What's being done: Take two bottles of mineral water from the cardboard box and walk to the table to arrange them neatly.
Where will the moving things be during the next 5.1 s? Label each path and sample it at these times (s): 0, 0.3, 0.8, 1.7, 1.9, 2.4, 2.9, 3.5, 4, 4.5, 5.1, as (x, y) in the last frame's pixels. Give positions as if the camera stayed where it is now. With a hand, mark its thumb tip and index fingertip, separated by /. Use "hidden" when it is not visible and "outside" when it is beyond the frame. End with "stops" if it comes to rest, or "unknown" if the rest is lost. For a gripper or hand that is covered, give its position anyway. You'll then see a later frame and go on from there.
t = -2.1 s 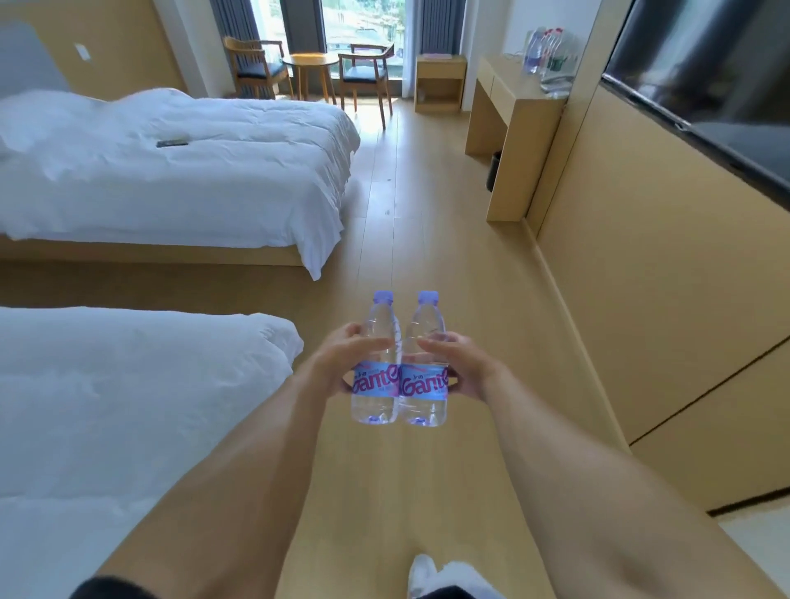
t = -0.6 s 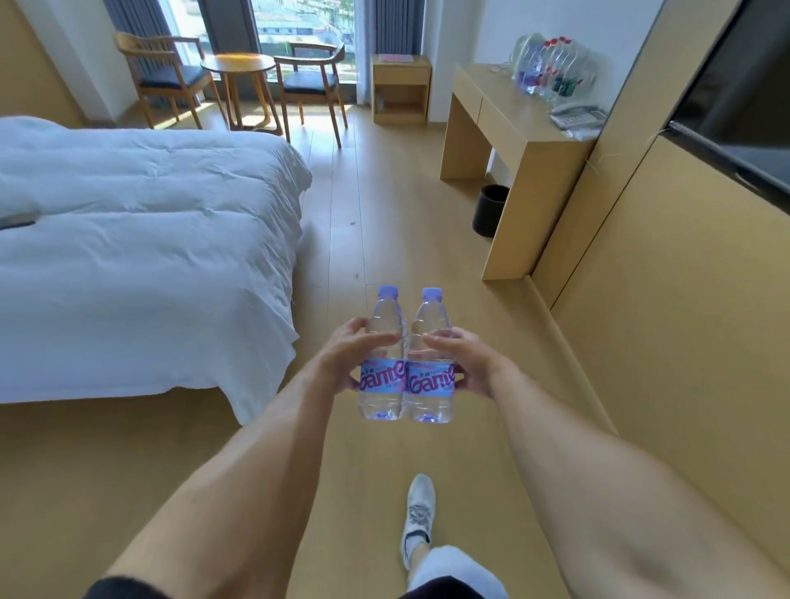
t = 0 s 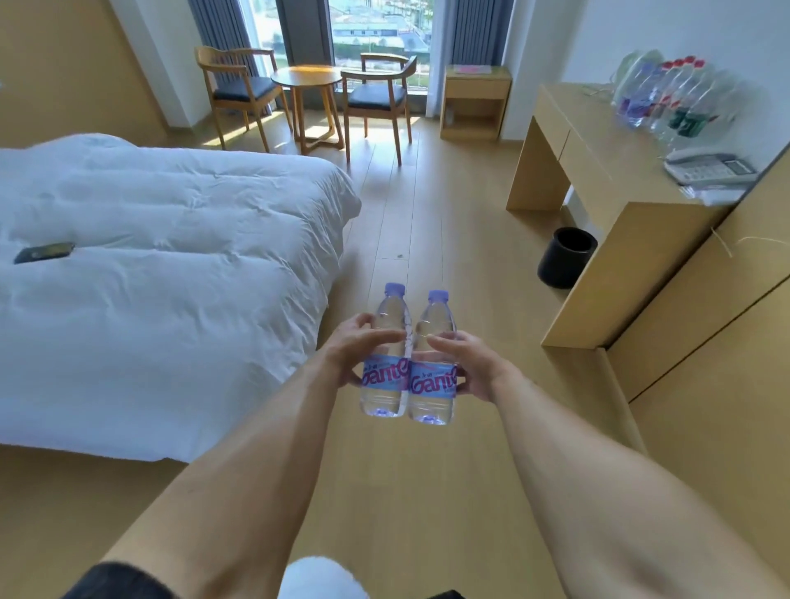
purple-capped Ganten water bottle: (388, 352) (415, 289) (450, 205) (495, 125) (504, 117) (538, 90) (600, 90) (632, 96) (636, 106) (636, 97) (647, 98)
purple-capped Ganten water bottle: (433, 359) (452, 299) (478, 219) (516, 138) (524, 130) (556, 104) (615, 106) (645, 111) stops
left hand: (408, 336)/(390, 321) (431, 274)/(418, 267) (462, 190)/(456, 188) (505, 112)/(500, 110) (515, 105)/(510, 104) (546, 80)/(547, 80) (607, 83)/(611, 80) (627, 92)/(643, 88) (630, 102)/(647, 94) (635, 94)/(660, 75) (647, 92)/(669, 80)
right hand: (422, 341)/(429, 341) (443, 277)/(450, 283) (472, 195)/(480, 205) (514, 119)/(517, 126) (522, 110)/(525, 117) (554, 86)/(559, 91) (614, 90)/(622, 93) (635, 101)/(656, 99) (636, 106)/(658, 102) stops

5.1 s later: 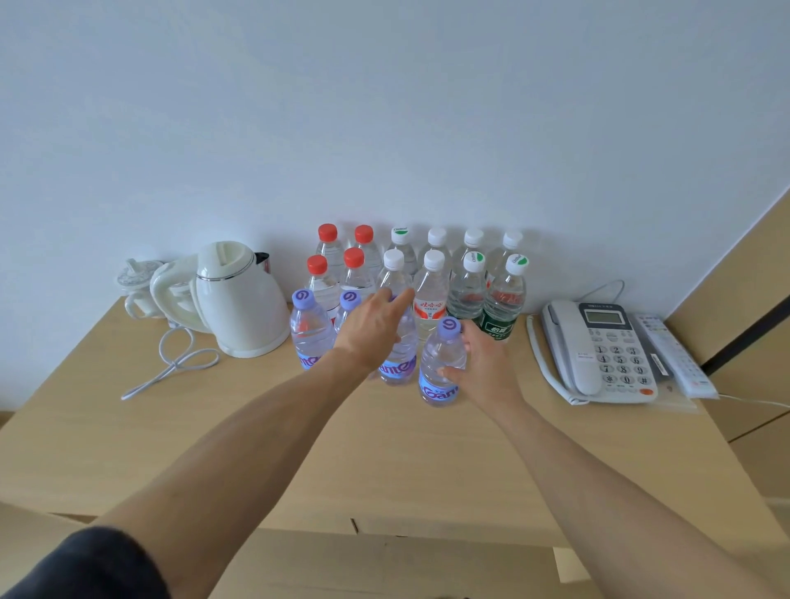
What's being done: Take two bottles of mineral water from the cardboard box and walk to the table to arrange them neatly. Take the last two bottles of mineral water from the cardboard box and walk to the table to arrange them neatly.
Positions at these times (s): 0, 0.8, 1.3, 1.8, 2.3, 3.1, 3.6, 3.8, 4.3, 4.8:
purple-capped Ganten water bottle: (442, 362) (437, 337) (439, 339) (439, 339) (439, 339) (441, 339) (441, 339) (441, 339) hidden hidden
left hand: (390, 337)/(402, 297) (398, 312)/(389, 304) (402, 310)/(393, 296) (399, 315)/(390, 301) (389, 311)/(388, 300) (475, 244)/(465, 221) (725, 336)/(695, 300) outside outside outside
right hand: (438, 372)/(450, 335) (436, 346)/(447, 312) (433, 349)/(450, 318) (438, 348)/(449, 313) (448, 344)/(449, 307) (532, 285)/(550, 274) outside outside unknown

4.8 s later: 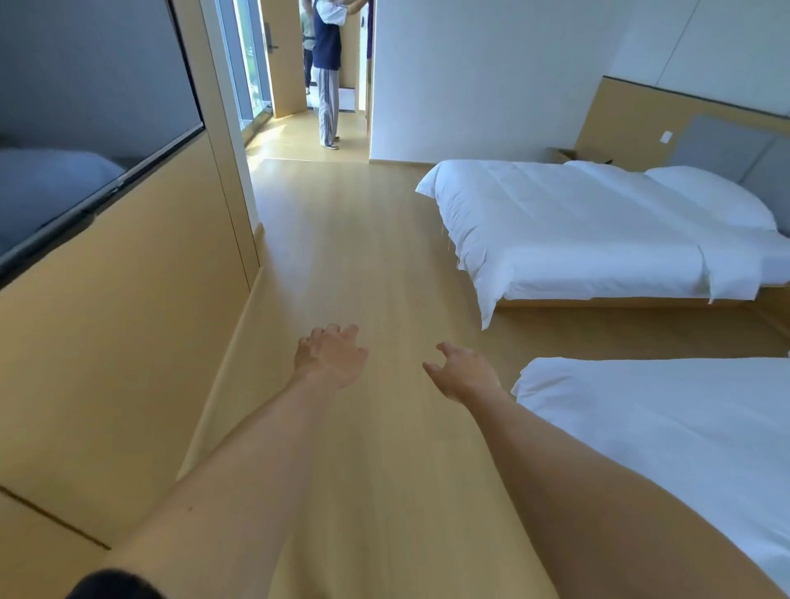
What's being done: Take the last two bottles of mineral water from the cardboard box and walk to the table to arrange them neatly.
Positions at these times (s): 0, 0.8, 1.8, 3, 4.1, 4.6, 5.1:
left hand: (363, 343)/(354, 330) (359, 241)/(354, 237) (387, 166)/(384, 168) (374, 130)/(370, 131) (381, 112)/(379, 113) (396, 103)/(394, 104) (422, 104)/(423, 106)
right hand: (427, 359)/(438, 346) (394, 251)/(406, 248) (403, 170)/(413, 171) (387, 137)/(391, 139) (391, 117)/(397, 118) (402, 107)/(407, 109) (429, 109)/(435, 111)

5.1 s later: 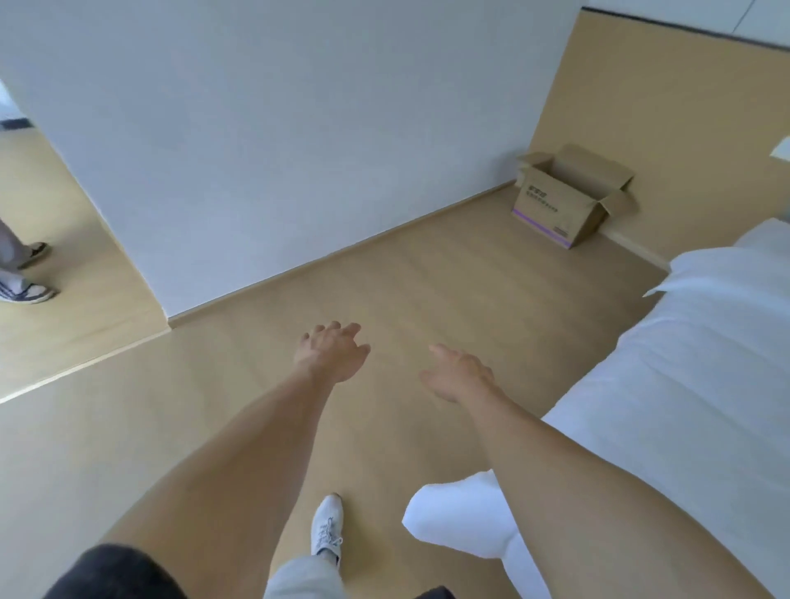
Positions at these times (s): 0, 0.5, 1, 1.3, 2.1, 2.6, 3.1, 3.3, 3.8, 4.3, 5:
tall red-capped Nongfu Spring water bottle: hidden hidden hidden hidden hidden hidden hidden hidden (562, 127) (547, 160) (529, 199)
left hand: (366, 342)/(356, 326) (398, 247)/(395, 240) (438, 188)/(433, 185) (478, 171)/(473, 170) (525, 130)/(525, 132) (549, 121)/(548, 123) (568, 106)/(567, 109) (575, 107)/(575, 108) (569, 119)/(568, 122) (553, 163)/(551, 166) (530, 192)/(531, 196)
right hand: (421, 373)/(433, 351) (423, 270)/(443, 264) (460, 214)/(473, 214) (491, 197)/(503, 198) (549, 139)/(563, 142) (573, 130)/(582, 134) (598, 115)/(605, 119) (602, 117)/(610, 121) (594, 126)/(601, 133) (576, 167)/(580, 172) (546, 205)/(549, 206)

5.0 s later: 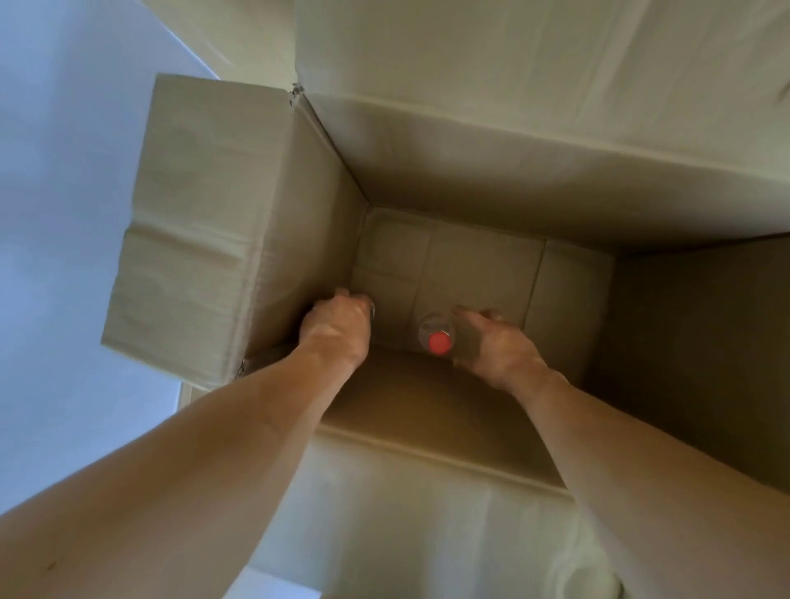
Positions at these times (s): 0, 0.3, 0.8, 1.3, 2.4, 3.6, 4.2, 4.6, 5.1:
tall red-capped Nongfu Spring water bottle: (360, 310) (361, 307) (454, 282) (464, 286) hidden hidden hidden hidden hidden
small red-capped water bottle with red label: (437, 335) (436, 338) (518, 301) (525, 304) hidden hidden hidden hidden hidden
left hand: (345, 322)/(360, 301) (352, 328)/(363, 293) (450, 300)/(465, 264) (469, 318)/(461, 260) unknown
right hand: (452, 362)/(454, 303) (440, 362)/(431, 315) (512, 326)/(519, 277) (514, 330)/(522, 281) unknown

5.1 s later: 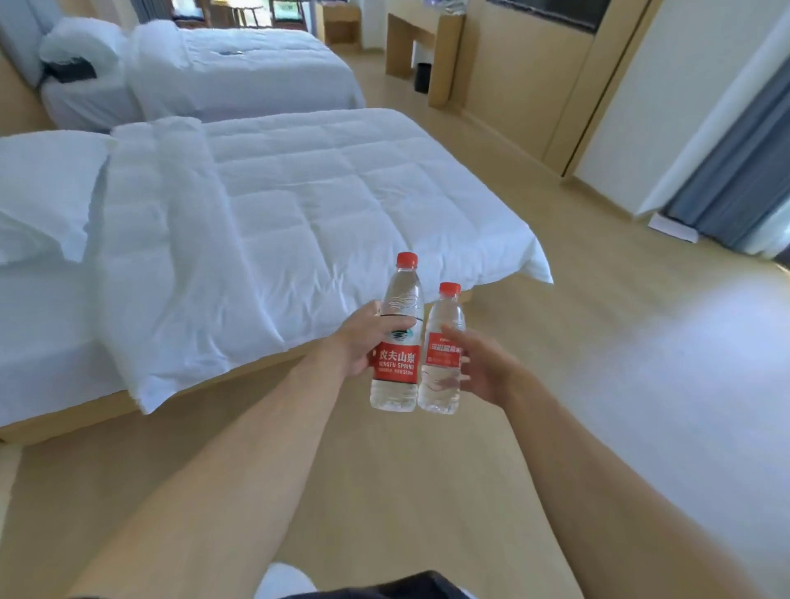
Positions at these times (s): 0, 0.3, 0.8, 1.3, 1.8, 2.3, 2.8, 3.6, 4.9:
tall red-capped Nongfu Spring water bottle: (399, 335) (481, 310) (539, 241) (603, 235) (672, 212) (674, 178) (648, 138) (599, 104) (498, 55)
small red-capped water bottle with red label: (443, 350) (518, 334) (574, 265) (630, 263) (699, 235) (697, 192) (667, 146) (610, 111) (507, 60)
left hand: (417, 328)/(409, 319) (497, 303)/(497, 293) (553, 232)/(552, 228) (618, 229)/(614, 230) (689, 202)/(677, 207) (687, 170)/(676, 174) (658, 130)/(650, 134) (606, 97)/(595, 101) (503, 48)/(495, 52)
right hand: (437, 329)/(431, 339) (518, 311)/(508, 323) (579, 249)/(571, 256) (633, 246)/(625, 260) (703, 218)/(693, 232) (700, 178)/(693, 191) (669, 134)/(662, 145) (609, 100)/(604, 111) (505, 50)/(502, 60)

